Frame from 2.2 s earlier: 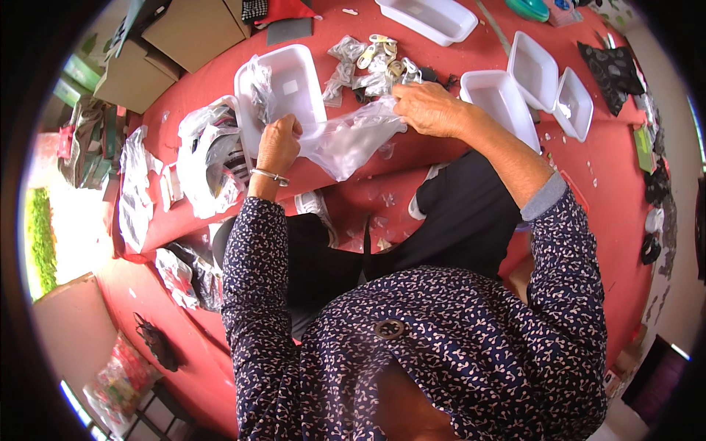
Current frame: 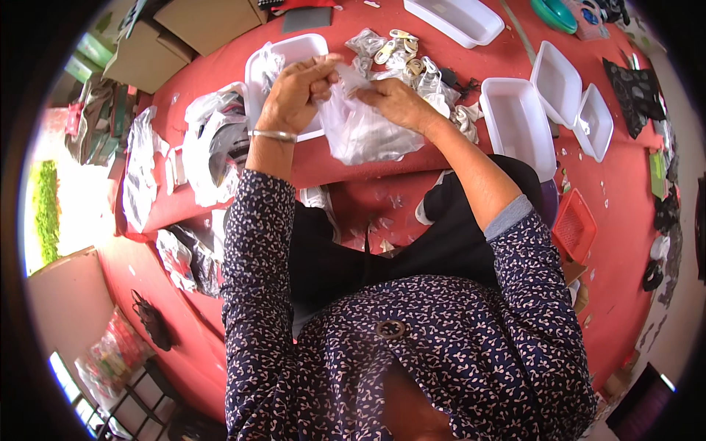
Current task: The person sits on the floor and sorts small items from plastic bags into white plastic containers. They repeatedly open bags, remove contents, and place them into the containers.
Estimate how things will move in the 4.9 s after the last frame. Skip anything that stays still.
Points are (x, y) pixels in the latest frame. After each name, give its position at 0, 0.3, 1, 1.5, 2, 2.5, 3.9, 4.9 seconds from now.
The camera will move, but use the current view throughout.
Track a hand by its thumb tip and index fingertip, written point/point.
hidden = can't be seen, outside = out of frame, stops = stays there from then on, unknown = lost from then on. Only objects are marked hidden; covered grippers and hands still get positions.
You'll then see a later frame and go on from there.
translucent plastic bag of white cables: (364, 127) (361, 113) (346, 149) (352, 148) (360, 144) stops
small clear packet of white cable: (391, 81) (391, 81) (391, 81) (391, 81) (391, 81) (391, 81) (417, 79) (413, 70)
left hand: (330, 61)/(344, 62) (319, 75)/(333, 61) (316, 142)/(329, 136) (307, 130)/(321, 125) (310, 124)/(325, 120) (312, 118)/(329, 115) (322, 116)/(337, 113) (317, 114)/(333, 111)
right hand: (358, 97)/(357, 100) (377, 85)/(373, 99) (360, 140)/(359, 140) (399, 157)/(389, 156) (409, 117)/(411, 115) (410, 68)/(410, 60) (416, 72)/(423, 72) (409, 83)/(418, 75)

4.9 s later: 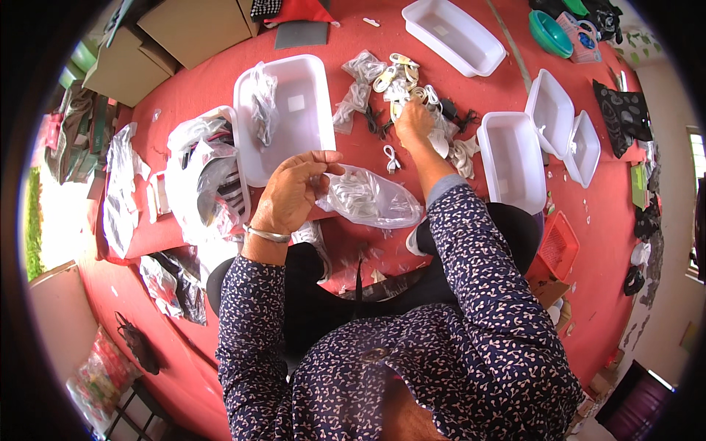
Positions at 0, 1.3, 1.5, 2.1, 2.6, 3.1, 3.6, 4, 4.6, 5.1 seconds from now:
translucent plastic bag of white cables: (371, 198) (349, 201) (353, 195) (377, 202) (360, 194) (372, 176) (405, 177) (367, 200) (369, 171) (360, 173)
small clear packet of white cable: (413, 101) (337, 176) hidden hidden hidden hidden hidden hidden hidden hidden
left hand: (321, 163)/(338, 159) (317, 160)/(301, 134) (312, 165)/(320, 153) (360, 192)/(363, 156) (365, 155)/(369, 167) (356, 141)/(359, 138) (368, 148)/(371, 134) (371, 140)/(370, 124) (349, 157)/(344, 160) (353, 160)/(357, 157)
right hand: (406, 114)/(416, 105) (358, 188)/(353, 167) (390, 194)/(397, 175) (371, 169)/(380, 172) (363, 178)/(361, 168) (389, 137)/(373, 143) (351, 182)/(347, 169) (343, 173)/(335, 176) (370, 147)/(365, 156) (362, 143)/(354, 136)

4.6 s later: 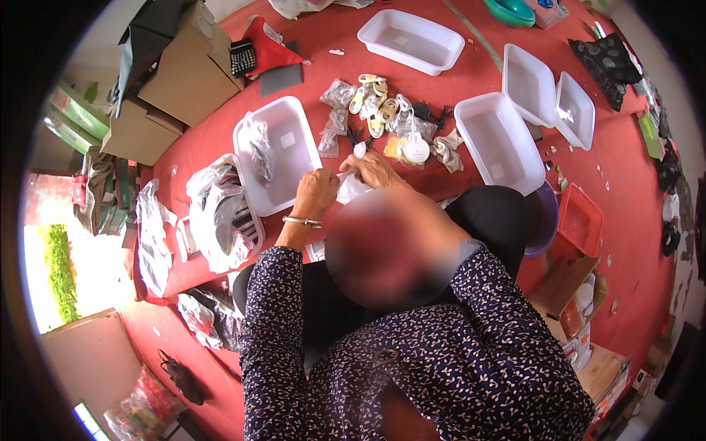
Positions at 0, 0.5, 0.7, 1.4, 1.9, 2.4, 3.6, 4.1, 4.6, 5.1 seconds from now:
translucent plastic bag of white cables: (353, 185) (344, 188) (352, 191) (352, 187) (352, 189) (345, 194) (342, 203) (344, 204) (346, 209) (338, 206)
left hand: (333, 177)/(330, 181) (334, 179)/(338, 175) (342, 181)/(342, 180) (339, 172)/(339, 187) (338, 171)/(338, 187) (326, 171)/(331, 180) (321, 188)/(328, 183) (321, 186)/(327, 192) (312, 184)/(314, 166) (326, 172)/(318, 160)
right hand: (347, 164)/(346, 173) (339, 162)/(333, 158) (341, 162)/(346, 170) (347, 171)/(339, 164) (346, 169)/(342, 166) (337, 183)/(325, 171) (336, 171)/(337, 173) (330, 196)/(328, 192) (340, 180)/(341, 181) (343, 181)/(349, 189)

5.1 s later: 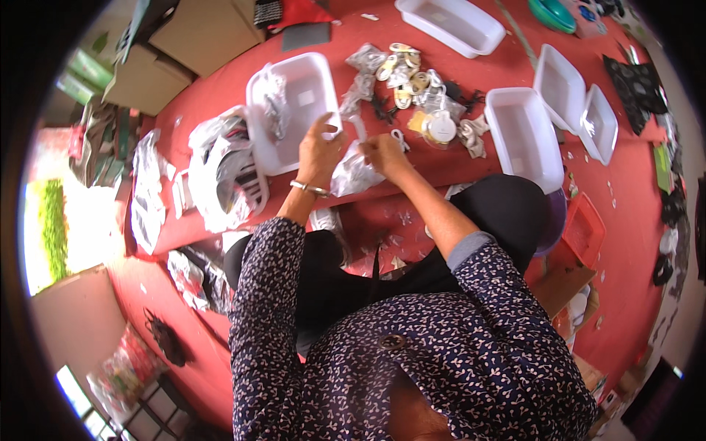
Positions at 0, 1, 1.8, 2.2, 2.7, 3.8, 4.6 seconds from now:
translucent plastic bag of white cables: (355, 172) (360, 173) (355, 176) (356, 176) (361, 178) (354, 170) (364, 152)
left hand: (348, 134)/(341, 120) (357, 151)/(357, 157) (354, 158)/(348, 164) (356, 157)/(349, 161) (357, 161)/(358, 162) (343, 157)/(341, 158) (340, 153)/(373, 140)
right hand: (363, 147)/(368, 157) (358, 152)/(361, 149) (361, 154)/(357, 151) (361, 151)/(358, 150) (366, 152)/(365, 143) (373, 157)/(371, 145) (390, 151)/(385, 154)

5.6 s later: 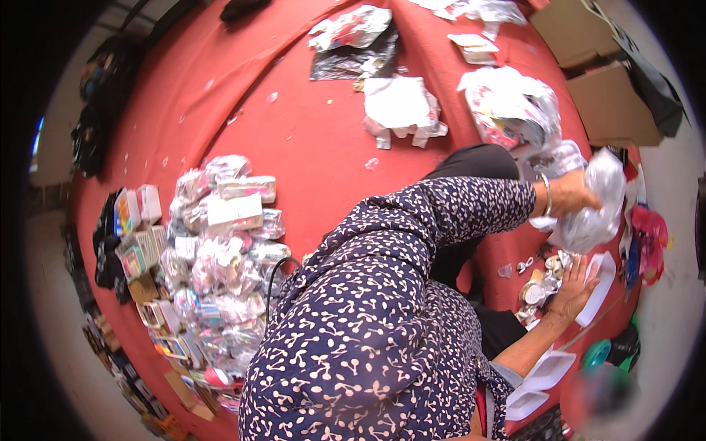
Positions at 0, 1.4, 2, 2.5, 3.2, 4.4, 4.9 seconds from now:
crumpled off-white rag: (537, 320) (537, 320) (537, 320) (528, 313) (563, 265) (541, 316) (534, 315)
left hand: (597, 208)/(604, 191) (451, 61)/(471, 54) (555, 253)/(545, 252) (519, 257)/(518, 255) (577, 249)/(574, 275) (567, 257)/(561, 269) (617, 231)/(610, 239)
right hand: (599, 278)/(592, 259) (512, 267)/(512, 267) (503, 272)/(505, 271) (534, 316)/(534, 316) (564, 272)/(566, 273) (546, 320)/(545, 321) (558, 307)/(554, 307)

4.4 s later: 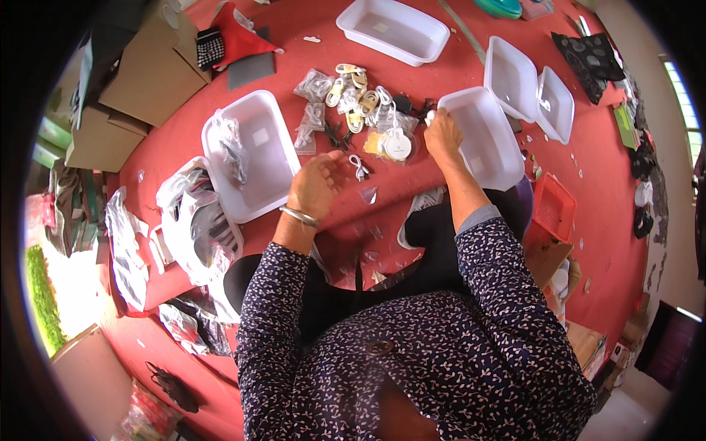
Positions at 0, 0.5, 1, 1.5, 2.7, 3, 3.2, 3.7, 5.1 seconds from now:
crumpled off-white rag: (430, 117) (426, 138) (431, 132) stops
empty translucent plastic bag: hidden hidden (190, 235) (190, 235) (178, 222) (157, 234) (127, 248) (261, 124) (165, 96)
empty translucent plastic bag: hidden hidden hidden hidden hidden hidden hidden (278, 221) (374, 244)
left hand: (323, 154)/(342, 154) (216, 208)/(235, 208) (194, 346)/(200, 344) (254, 293)/(240, 294) (182, 243)/(183, 242) (143, 254)/(145, 257) (110, 274)/(112, 264) (244, 158)/(264, 145) (369, 223)/(368, 217)
right hand: (433, 121)/(435, 119) (408, 121)/(410, 120) (388, 136)/(392, 132) (389, 149)/(391, 145) (365, 162)/(368, 156) (364, 164)/(364, 157) (338, 169)/(342, 164) (298, 157)/(298, 159) (153, 148)/(144, 149)

